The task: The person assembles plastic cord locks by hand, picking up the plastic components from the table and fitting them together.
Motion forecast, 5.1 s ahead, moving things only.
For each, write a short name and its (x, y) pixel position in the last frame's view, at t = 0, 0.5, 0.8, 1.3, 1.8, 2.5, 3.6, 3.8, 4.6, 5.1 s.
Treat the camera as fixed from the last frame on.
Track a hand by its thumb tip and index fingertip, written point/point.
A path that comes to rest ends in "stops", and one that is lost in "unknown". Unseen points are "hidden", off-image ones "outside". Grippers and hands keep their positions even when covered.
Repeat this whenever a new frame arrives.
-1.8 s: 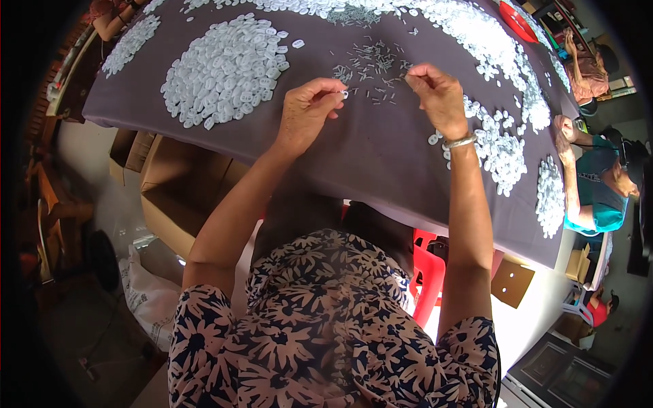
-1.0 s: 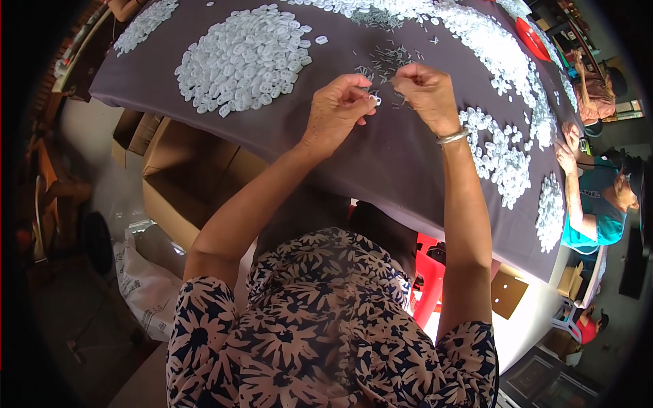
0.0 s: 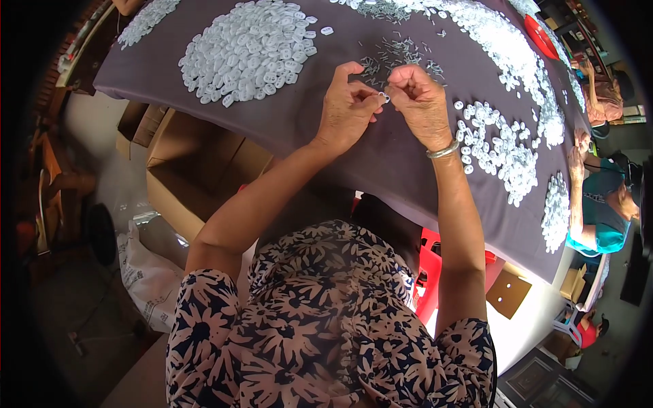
white oval cord lock housing: hidden hidden hidden (459, 105) (459, 103) (400, 85) (386, 93) (384, 92) (388, 98) (384, 102)
left hand: (384, 99)/(364, 72) (378, 93)/(360, 72) (380, 94)/(374, 79) (374, 91)/(376, 82) (375, 93)/(377, 85) (380, 97)/(379, 78) (380, 98)/(377, 80) (378, 97)/(374, 77) stops
right hand: (388, 88)/(388, 80) (386, 83)/(386, 75) (452, 65)/(434, 70) (510, 85)/(504, 114) (465, 110)/(460, 99) (404, 85)/(400, 79) (391, 90)/(388, 86) (388, 91)/(386, 90) (386, 107)/(386, 93) (385, 112)/(385, 93)

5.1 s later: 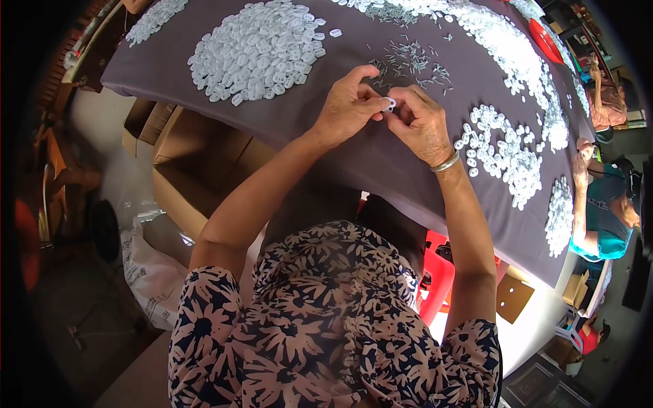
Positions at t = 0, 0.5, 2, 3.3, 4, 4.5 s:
white oval cord lock housing: (391, 104) (387, 123) (279, 49) hidden hidden hidden
small white plastic cord lock insert: hidden hidden hidden (477, 123) (387, 113) (384, 102)
left hand: (389, 102)/(383, 76) (387, 115)/(390, 86) (297, 49)/(297, 39) (385, 109)/(376, 112) (384, 109)/(385, 87) (380, 101)/(384, 93)
right hand: (391, 114)/(391, 95) (384, 127)/(395, 120) (373, 144)/(391, 142) (479, 124)/(482, 125) (391, 105)/(387, 100) (389, 108)/(386, 107)

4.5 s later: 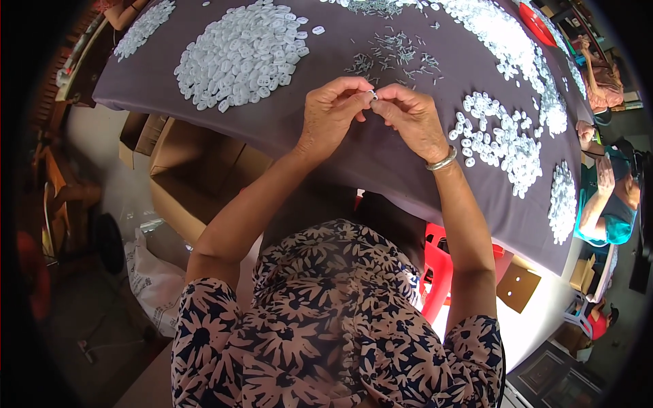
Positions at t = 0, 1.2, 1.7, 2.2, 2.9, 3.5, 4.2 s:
left hand: (368, 95)/(371, 87) (365, 106)/(369, 86) (364, 100)/(360, 78) (368, 103)/(367, 81) (371, 106)/(369, 81) (371, 106)/(366, 81) (368, 105)/(364, 76)
right hand: (377, 102)/(374, 101) (379, 107)/(376, 108) (428, 82)/(430, 82) (417, 86)/(419, 87) (383, 94)/(379, 91) (382, 94)/(378, 92) (380, 95)/(376, 95)

